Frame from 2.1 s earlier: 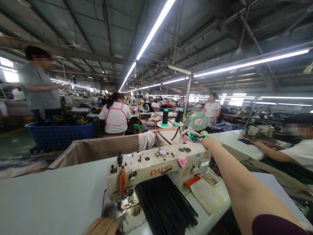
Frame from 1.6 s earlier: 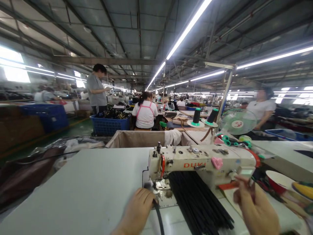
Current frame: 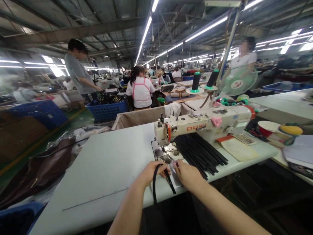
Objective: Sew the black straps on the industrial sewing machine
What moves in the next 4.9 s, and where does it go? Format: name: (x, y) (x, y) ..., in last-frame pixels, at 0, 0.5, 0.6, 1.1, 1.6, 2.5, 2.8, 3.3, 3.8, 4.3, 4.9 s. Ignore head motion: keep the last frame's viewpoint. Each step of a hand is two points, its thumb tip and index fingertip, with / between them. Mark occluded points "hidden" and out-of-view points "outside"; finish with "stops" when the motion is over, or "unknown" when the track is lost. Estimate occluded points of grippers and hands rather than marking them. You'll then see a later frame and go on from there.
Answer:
black strap: (154, 181) (156, 179) (156, 175) (144, 173) (145, 177) (165, 179) (167, 178) stops
left hand: (168, 165)/(169, 171) (162, 162)/(161, 169) (157, 160)/(157, 167) (146, 153)/(151, 160) (151, 155)/(155, 163) (158, 165)/(162, 165) (157, 165)/(161, 162) (157, 165)/(161, 162) (157, 165)/(161, 162) stops
right hand: (176, 165)/(177, 165) (168, 159)/(170, 160) (167, 158)/(170, 160) (161, 158)/(164, 157) (164, 158)/(166, 162) (168, 152)/(170, 153) stops

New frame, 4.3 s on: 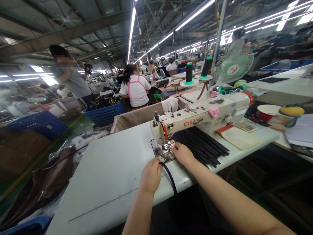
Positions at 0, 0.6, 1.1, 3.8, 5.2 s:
right hand: (169, 149)/(172, 148) (169, 149)/(172, 149) (170, 149)/(173, 148) (167, 141)/(168, 138) (244, 142)/(242, 142)

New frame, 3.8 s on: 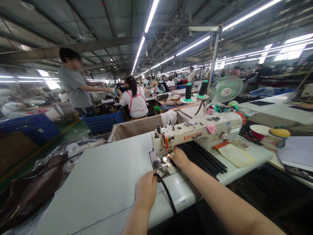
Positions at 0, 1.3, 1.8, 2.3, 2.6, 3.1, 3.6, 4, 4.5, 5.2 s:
black strap: (166, 191) (167, 194) (167, 191) (165, 193) (166, 196) (166, 193) (147, 196) (143, 202) (148, 198) (159, 186)
left hand: (153, 175)/(157, 177) (153, 176)/(157, 176) (153, 176)/(158, 177) (153, 177)/(156, 176) (153, 177)/(156, 176) (153, 176)/(157, 177) (145, 170)/(152, 172) (148, 171)/(154, 174) (153, 172)/(157, 173) (162, 165)/(162, 166)
right hand: (166, 154)/(167, 151) (241, 159)/(239, 159) unknown

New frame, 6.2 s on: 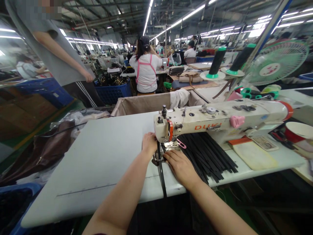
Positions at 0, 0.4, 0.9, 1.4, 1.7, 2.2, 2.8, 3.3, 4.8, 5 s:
left hand: (157, 138)/(158, 138) (157, 137)/(159, 138) (154, 144)/(157, 143) (162, 170)/(164, 156) (155, 164)/(156, 152) (159, 164)/(157, 152) (156, 159)/(156, 148) (155, 157)/(155, 148) (159, 137)/(161, 134) (158, 137)/(160, 134)
right hand: (167, 161)/(162, 154) (166, 161)/(161, 154) (169, 162)/(164, 157) (171, 163)/(166, 158) (169, 163)/(165, 160) (168, 163)/(163, 158) (169, 161)/(163, 152) (167, 157)/(163, 147) (170, 158)/(168, 158) (169, 158)/(168, 158)

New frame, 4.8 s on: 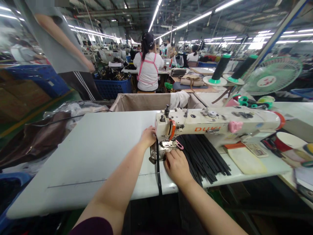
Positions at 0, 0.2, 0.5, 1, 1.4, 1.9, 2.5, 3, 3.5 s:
pink thread snips: (179, 145) (179, 145) (179, 145) (179, 145) (179, 145) (187, 148) (212, 135) stops
left hand: (157, 136)/(159, 133) (156, 135)/(159, 133) (156, 135)/(159, 134) (153, 136)/(156, 137) (147, 137)/(148, 138) (143, 132)/(144, 134) (136, 131)/(137, 131) (146, 142)/(149, 149) (147, 142)/(149, 149)
right hand: (167, 158)/(165, 157) (167, 157)/(165, 157) (167, 157)/(166, 158) (172, 157)/(170, 156) (180, 147)/(180, 146) (195, 152)/(190, 149) (206, 150)/(202, 149) (186, 154)/(186, 151) (187, 153)/(184, 152)

